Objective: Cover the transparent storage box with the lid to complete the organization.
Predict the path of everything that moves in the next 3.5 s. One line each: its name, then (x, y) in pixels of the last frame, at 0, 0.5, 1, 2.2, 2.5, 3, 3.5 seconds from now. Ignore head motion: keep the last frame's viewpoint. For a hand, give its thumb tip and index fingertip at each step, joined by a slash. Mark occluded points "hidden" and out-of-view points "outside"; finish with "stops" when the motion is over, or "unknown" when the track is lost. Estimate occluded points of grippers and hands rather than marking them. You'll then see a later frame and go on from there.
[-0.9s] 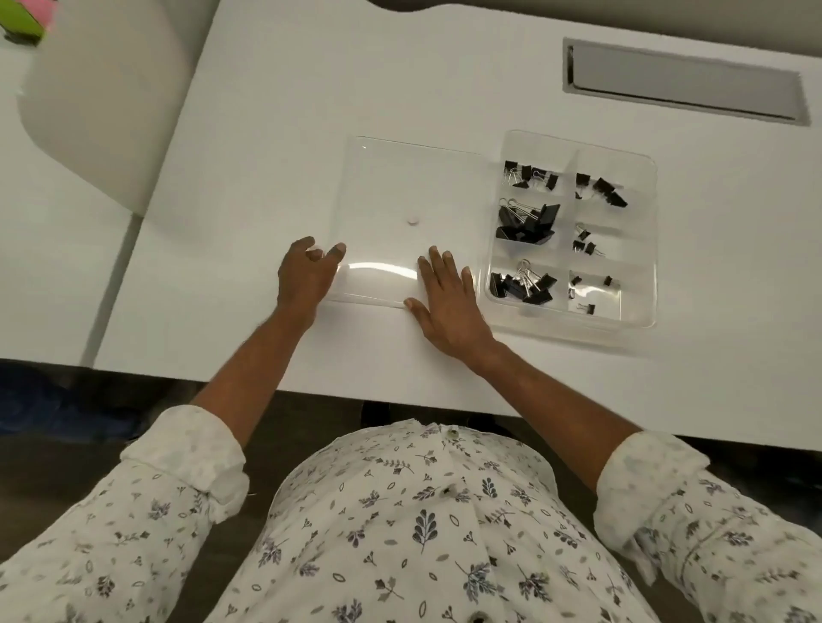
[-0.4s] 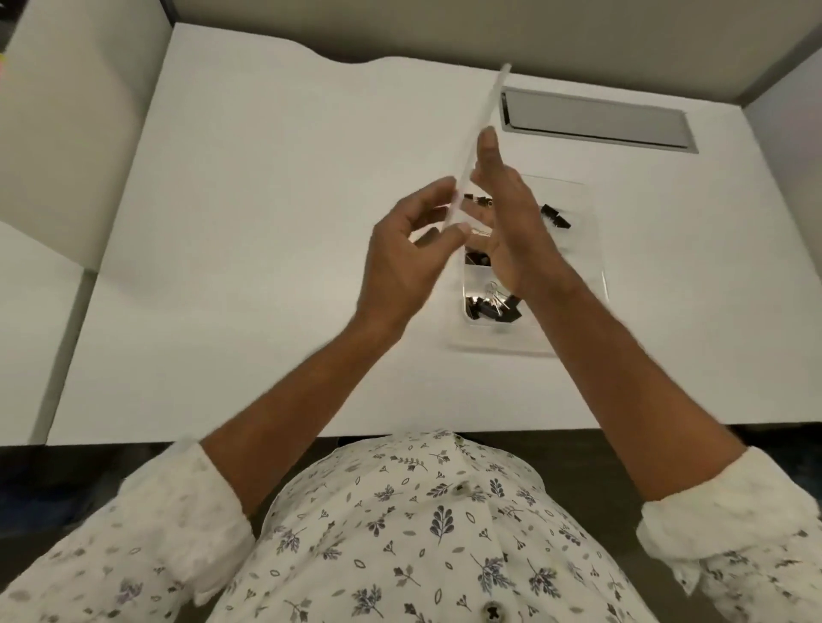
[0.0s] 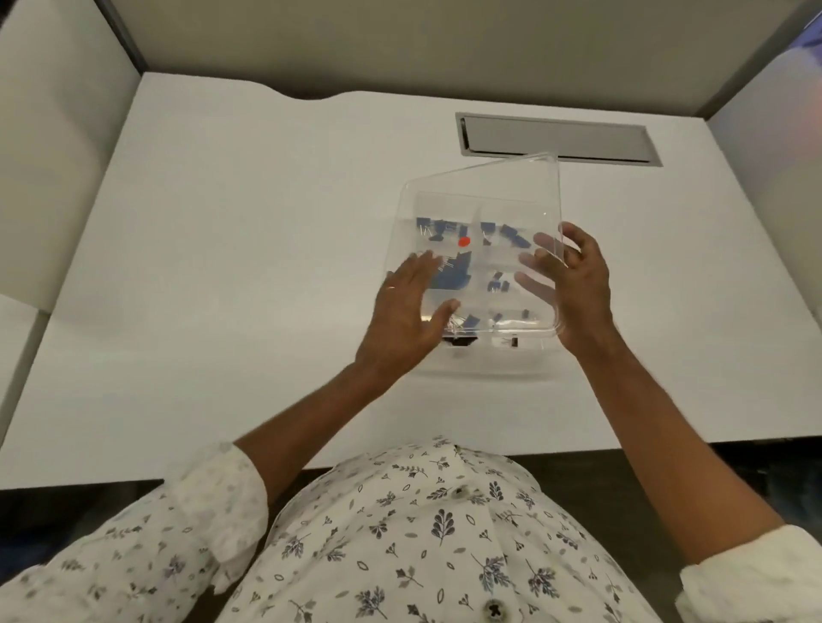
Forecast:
transparent plastic lid: (473, 244) (491, 268) (496, 267) (482, 271) (482, 272) (491, 265) (492, 267)
left hand: (452, 303)/(428, 259) (469, 327)/(434, 278) (481, 294)/(441, 251) (479, 231)/(439, 191) (475, 235)/(440, 192) (489, 306)/(467, 266) (496, 311)/(472, 267)
right hand: (536, 257)/(559, 235) (549, 297)/(558, 276) (538, 281)/(551, 254) (494, 234)/(517, 196) (492, 236)/(515, 197) (512, 310)/(526, 267) (509, 312)/(526, 267)

